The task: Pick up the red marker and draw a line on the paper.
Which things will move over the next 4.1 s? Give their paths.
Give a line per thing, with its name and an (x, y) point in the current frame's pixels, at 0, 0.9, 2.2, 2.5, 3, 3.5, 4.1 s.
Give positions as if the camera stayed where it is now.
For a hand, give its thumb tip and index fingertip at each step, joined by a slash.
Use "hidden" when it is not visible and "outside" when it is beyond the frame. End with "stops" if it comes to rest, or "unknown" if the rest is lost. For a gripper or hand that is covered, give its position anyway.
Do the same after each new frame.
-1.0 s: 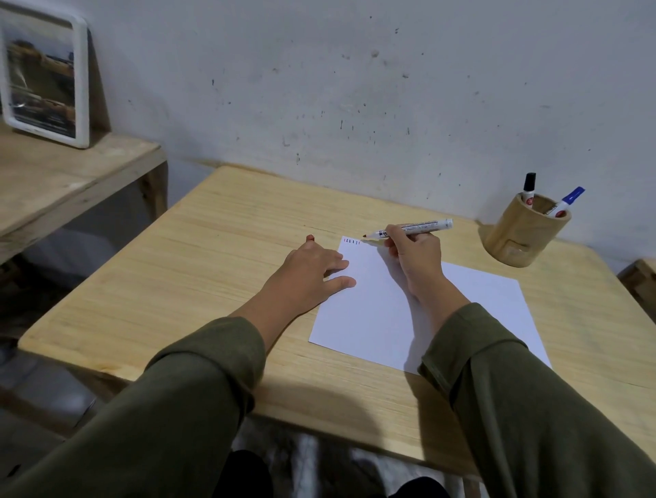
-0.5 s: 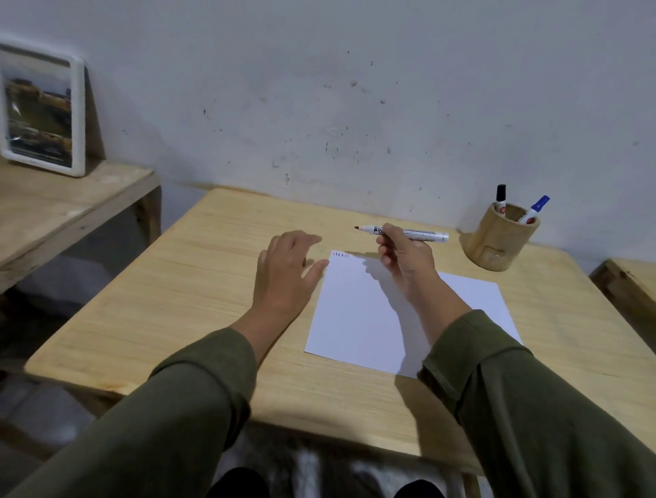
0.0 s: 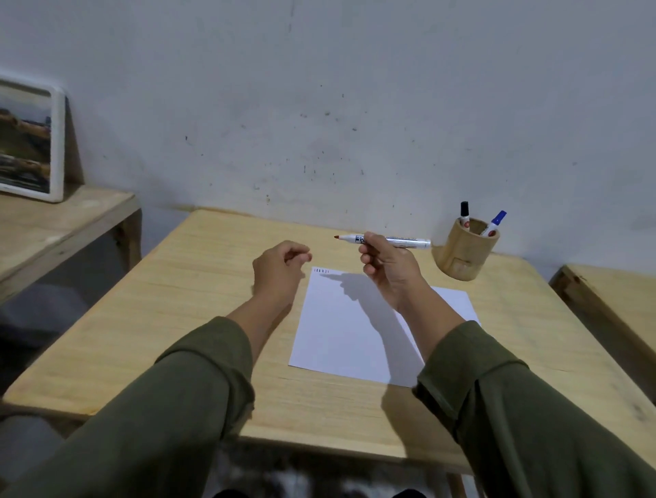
red marker with white barrel: (384, 241) (402, 222) (371, 220) (392, 239) (491, 229) (504, 201) (481, 224)
red marker cap: hidden (345, 224) (322, 210) (375, 195) (503, 183) (534, 169) (488, 212)
left hand: (300, 257)/(308, 253) (340, 222)/(341, 218) (317, 213)/(324, 206) (374, 187)/(382, 175) (422, 273)/(411, 254) (414, 296)/(401, 271) (413, 296)/(400, 271)
right hand: (363, 236)/(362, 239) (376, 219)/(377, 222) (389, 221)/(391, 222) (389, 247)/(391, 248) (484, 230)/(490, 227) (508, 192)/(513, 191) (480, 218)/(496, 226)

